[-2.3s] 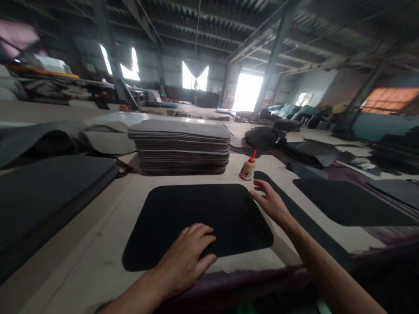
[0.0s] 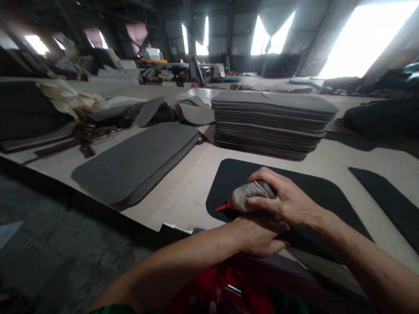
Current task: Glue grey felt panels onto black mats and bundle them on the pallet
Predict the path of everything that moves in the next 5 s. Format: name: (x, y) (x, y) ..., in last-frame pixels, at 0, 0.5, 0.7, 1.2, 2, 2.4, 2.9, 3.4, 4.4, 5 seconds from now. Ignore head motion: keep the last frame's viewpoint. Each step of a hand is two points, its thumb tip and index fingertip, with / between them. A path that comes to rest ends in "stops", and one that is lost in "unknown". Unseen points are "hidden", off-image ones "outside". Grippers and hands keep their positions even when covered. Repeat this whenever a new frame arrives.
glue bottle with red nozzle: (249, 196) (247, 159) (250, 153) (299, 156) (324, 168) (267, 155) (273, 153) (312, 173) outside (366, 245)
left hand: (289, 246)/(290, 232) (291, 248)/(289, 232) (290, 247)/(290, 233) (288, 245)/(291, 233) (287, 243)/(292, 232) (288, 244)/(291, 233) (288, 244)/(291, 234) (286, 241)/(292, 231) (285, 238)/(290, 230) (250, 220)/(250, 218)
right hand: (250, 198)/(249, 186) (245, 163)/(247, 155) (251, 155)/(252, 147) (299, 158)/(301, 151) (324, 168)/(327, 160) (267, 156)/(269, 147) (273, 155)/(275, 147) unknown

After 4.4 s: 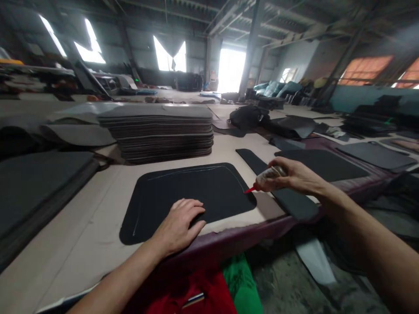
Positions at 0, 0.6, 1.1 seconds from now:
glue bottle with red nozzle: (268, 179) (230, 196) (167, 201)
left hand: (203, 222)/(206, 213) (164, 226)/(167, 224) (110, 235)/(127, 219)
right hand: (267, 181)/(268, 172) (230, 199)/(231, 187) (170, 204)/(169, 191)

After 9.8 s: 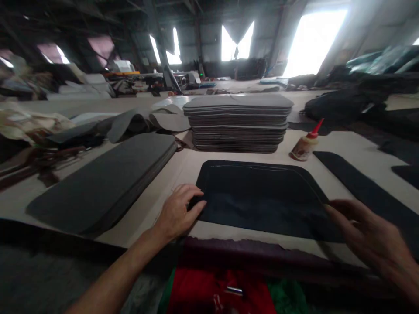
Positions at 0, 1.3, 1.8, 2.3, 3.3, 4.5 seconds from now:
glue bottle with red nozzle: (304, 147) (304, 147) (301, 149) (298, 152) (219, 200) (216, 191)
right hand: (325, 208)/(326, 206) (329, 201)/(331, 186) unknown

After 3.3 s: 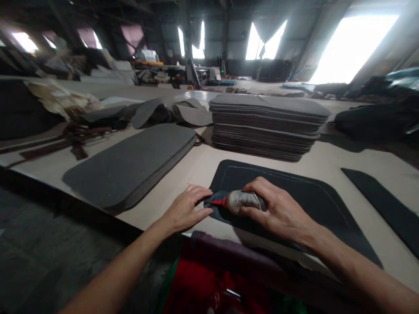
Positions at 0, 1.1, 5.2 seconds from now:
glue bottle with red nozzle: (244, 202) (244, 193) hidden
left hand: (211, 211)/(213, 195) (210, 210)/(212, 198) (123, 193)/(123, 199)

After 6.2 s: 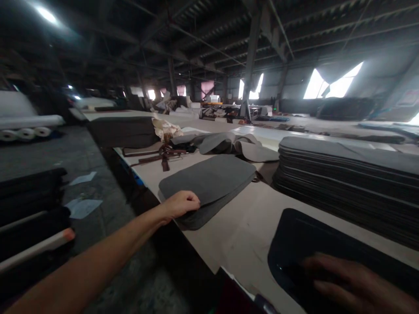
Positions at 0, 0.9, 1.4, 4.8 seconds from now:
grey felt panel: (208, 179) (208, 167) (219, 168) (347, 282)
left hand: (199, 205)/(196, 207) (175, 143)/(170, 145) (201, 162)/(186, 147) unknown

